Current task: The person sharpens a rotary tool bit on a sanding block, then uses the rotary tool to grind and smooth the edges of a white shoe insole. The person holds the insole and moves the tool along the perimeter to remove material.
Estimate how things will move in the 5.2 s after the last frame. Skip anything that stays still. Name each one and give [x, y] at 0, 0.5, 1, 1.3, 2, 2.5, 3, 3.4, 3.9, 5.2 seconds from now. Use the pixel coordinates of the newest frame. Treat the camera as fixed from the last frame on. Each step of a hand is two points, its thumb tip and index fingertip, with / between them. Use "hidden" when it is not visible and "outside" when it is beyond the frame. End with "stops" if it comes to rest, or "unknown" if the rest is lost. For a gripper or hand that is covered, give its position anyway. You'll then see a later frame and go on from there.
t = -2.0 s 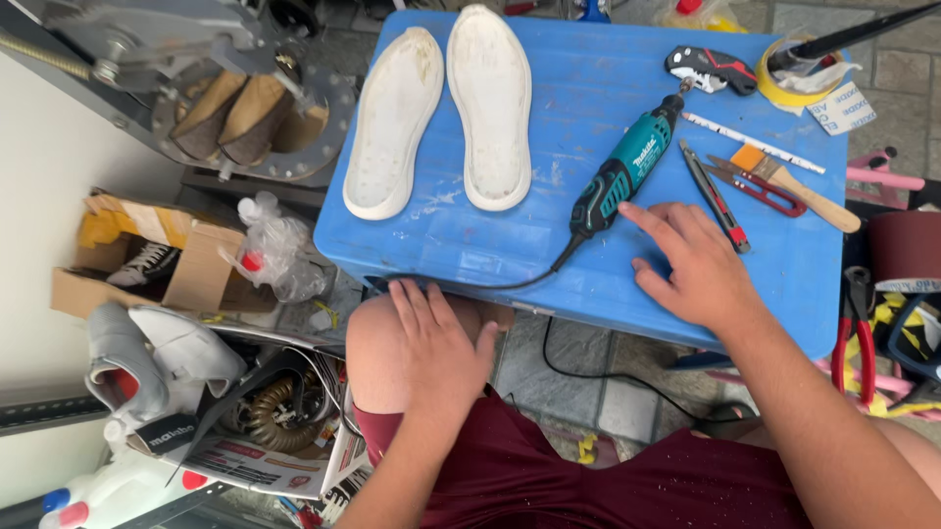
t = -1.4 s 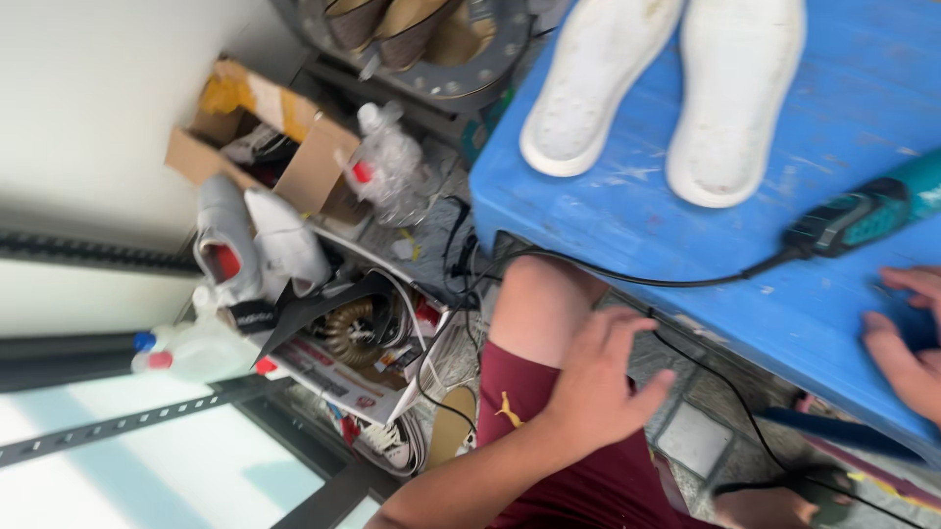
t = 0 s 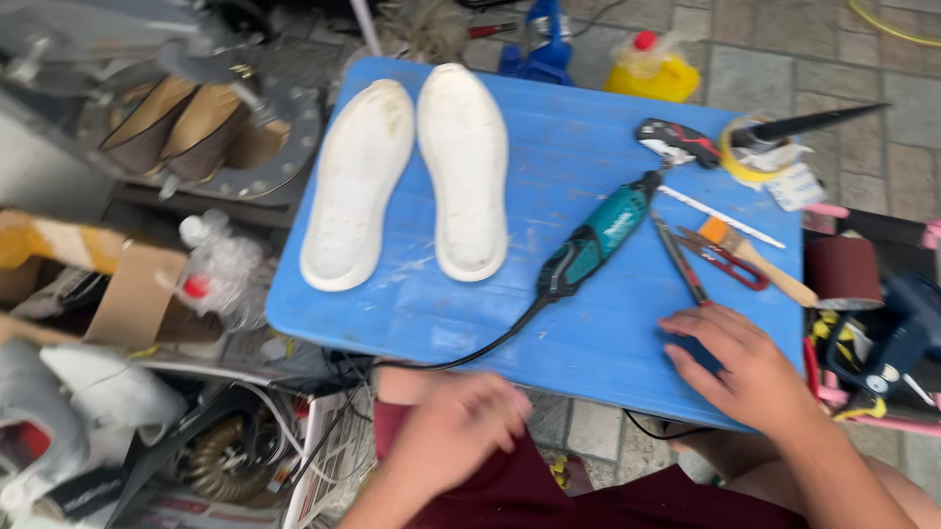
white shoe insole: [466, 172] [452, 135] [550, 155] [557, 161] stops
teal rotary tool: [600, 238] [600, 238] [600, 238] [600, 238] [607, 245] [555, 266] [549, 265] [552, 261] [555, 261] [544, 270]
small tan sanding block: hidden [551, 51] [551, 51] [551, 51] [551, 51] [652, 137] [758, 229] [743, 241] [727, 234] [718, 221]
left hand: [522, 398]/[516, 396] [465, 206]/[433, 153] [529, 249]/[496, 150] [587, 227]/[582, 155] [595, 272]/[601, 190] [604, 270]/[621, 187] [676, 241]/[687, 210] [679, 256]/[703, 217] [683, 246]/[706, 214] [673, 249]/[686, 224]
right hand: [673, 354]/[669, 327] [775, 343]/[775, 325] [740, 356]/[735, 331] [739, 350]/[734, 325] [627, 97]/[630, 71] [552, 47]/[521, 6] [752, 237]/[757, 195] [715, 261]/[746, 212] [707, 253]/[733, 208] [698, 239]/[716, 204]

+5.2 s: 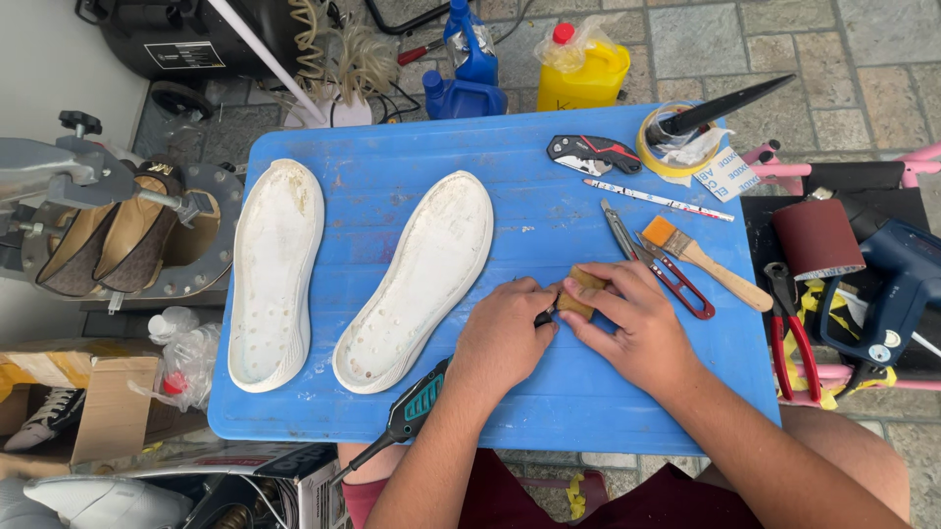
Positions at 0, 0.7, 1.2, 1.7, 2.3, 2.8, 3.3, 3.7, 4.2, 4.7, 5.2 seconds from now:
small tan sanding block: [579, 294] [577, 295] [580, 280] [577, 279] [572, 268] [577, 277] [570, 290] [567, 285] [568, 297] [564, 284] [558, 277]
left hand: [554, 327]/[559, 297] [547, 329]/[556, 288] [545, 324]/[548, 277] [544, 325]/[549, 280] [546, 326]/[547, 287] stops
right hand: [569, 315]/[570, 281] [564, 326]/[559, 292] [567, 308]/[566, 275] [565, 301]/[568, 273] [562, 296]/[565, 270] [563, 300]/[567, 273] [562, 304]/[563, 273] [559, 302]/[563, 268] [555, 320]/[555, 278] [560, 313]/[558, 280] [556, 305]/[553, 276]

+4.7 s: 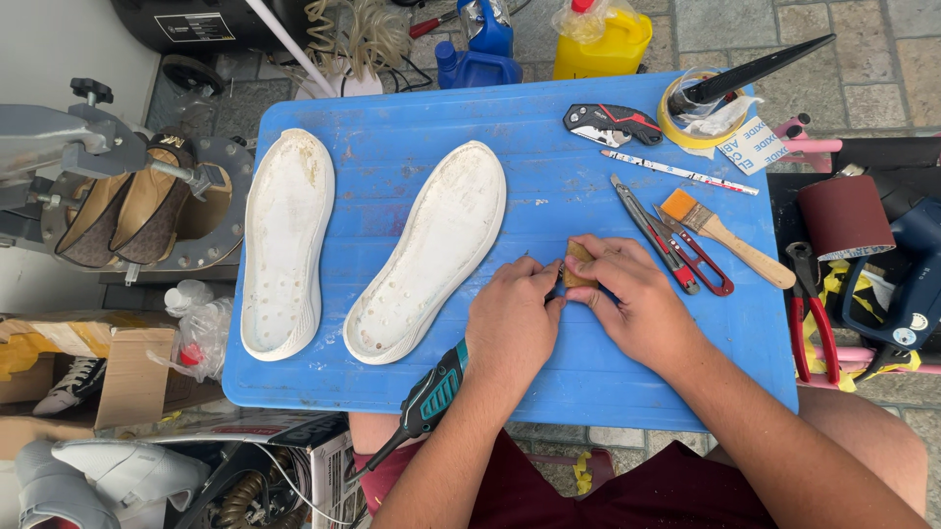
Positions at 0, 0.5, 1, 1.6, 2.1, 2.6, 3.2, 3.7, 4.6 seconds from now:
small tan sanding block: [578, 266] [572, 258] [580, 245] [573, 270] [582, 259] [578, 240] [585, 242] [567, 264] [578, 279]
right hand: [574, 296]/[572, 262] [569, 287]/[567, 258] [575, 273]/[576, 245] [564, 302]/[567, 275] [575, 289]/[581, 262] [573, 271]/[577, 248] [578, 272]/[582, 249] [569, 290]/[571, 274] [575, 312]/[571, 276]

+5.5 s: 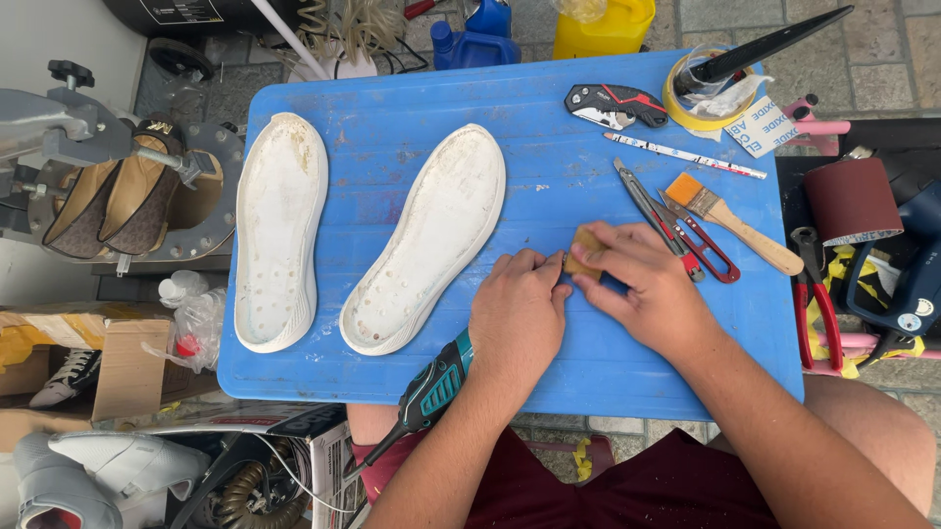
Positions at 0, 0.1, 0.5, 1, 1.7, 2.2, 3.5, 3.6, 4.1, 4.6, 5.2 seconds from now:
right hand: [579, 286]/[576, 248] [584, 274]/[583, 238] [582, 270]/[580, 236] [575, 270]/[572, 233] [574, 293]/[563, 257] [573, 292]/[562, 255] [573, 285]/[572, 258] [572, 282]/[575, 262] [578, 273]/[580, 268] [573, 275]/[583, 269] [600, 246]/[598, 260]

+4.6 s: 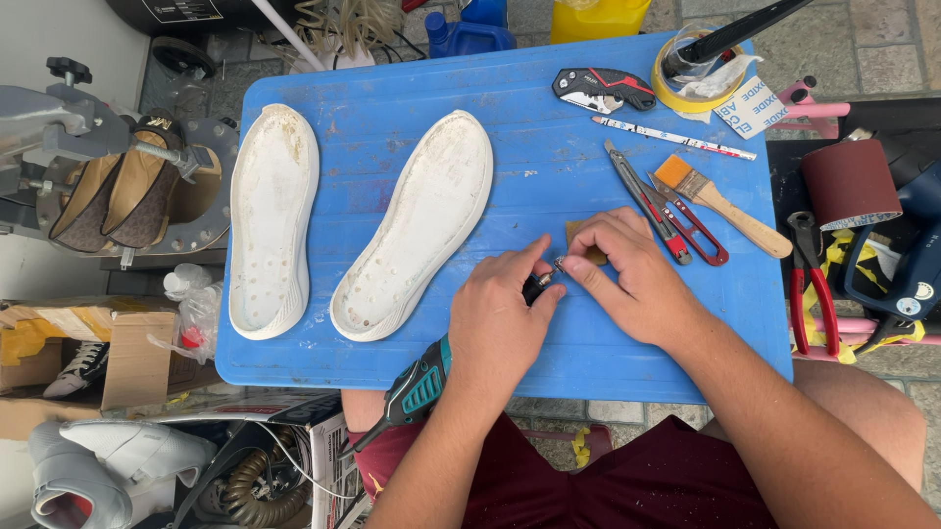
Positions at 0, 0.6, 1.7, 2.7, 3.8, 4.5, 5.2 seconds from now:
teal rotary tool: [456, 344] [457, 345] [463, 319] stops
small tan sanding block: [585, 242] [584, 248] [581, 247] [548, 235] [539, 231] [548, 214] [543, 235]
left hand: [562, 293]/[547, 239] [564, 293]/[546, 233] [530, 261]/[532, 238] [529, 235]/[546, 251] [536, 272]/[548, 263] [536, 270]/[550, 255] [537, 275]/[554, 258]
right hand: [568, 264]/[578, 258] [594, 235]/[593, 250] [600, 238]/[604, 227] [557, 266]/[560, 224] [548, 263]/[539, 228] [553, 242]/[553, 206] [547, 261]/[545, 228]

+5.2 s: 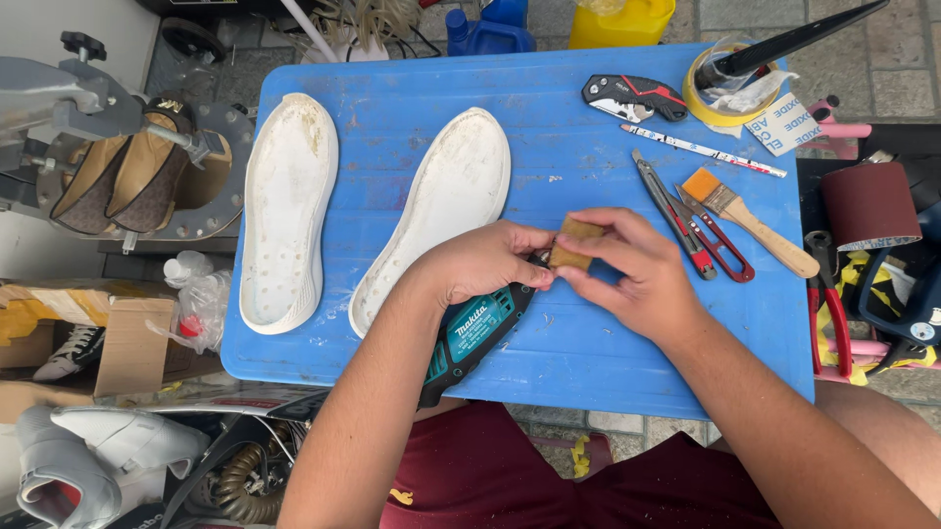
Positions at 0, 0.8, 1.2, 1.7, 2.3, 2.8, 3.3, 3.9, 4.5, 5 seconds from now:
teal rotary tool: [478, 323] [475, 324] [473, 318] [474, 320] [482, 324] [482, 328] [487, 331] [490, 333] stops
small tan sanding block: [576, 245] [588, 225] [579, 229] [587, 219] [591, 221] [578, 241] [593, 227] [610, 224] [596, 236] [603, 235]
left hand: [554, 283]/[572, 267] [552, 285]/[563, 277] [549, 277]/[569, 264] [550, 280]/[561, 277] [552, 279]/[573, 244] [555, 284]/[576, 254] [558, 284]/[575, 260] [565, 294]/[581, 267] [565, 291]/[573, 279] [566, 290]/[573, 279]
right hand: [567, 270]/[568, 236] [574, 249]/[581, 219] [569, 249]/[580, 222] [573, 245]/[583, 216] [579, 248]/[590, 211] [565, 246]/[563, 213] [577, 221]/[578, 203] [597, 211]/[615, 198] [570, 245]/[581, 216] [577, 245]/[591, 198]

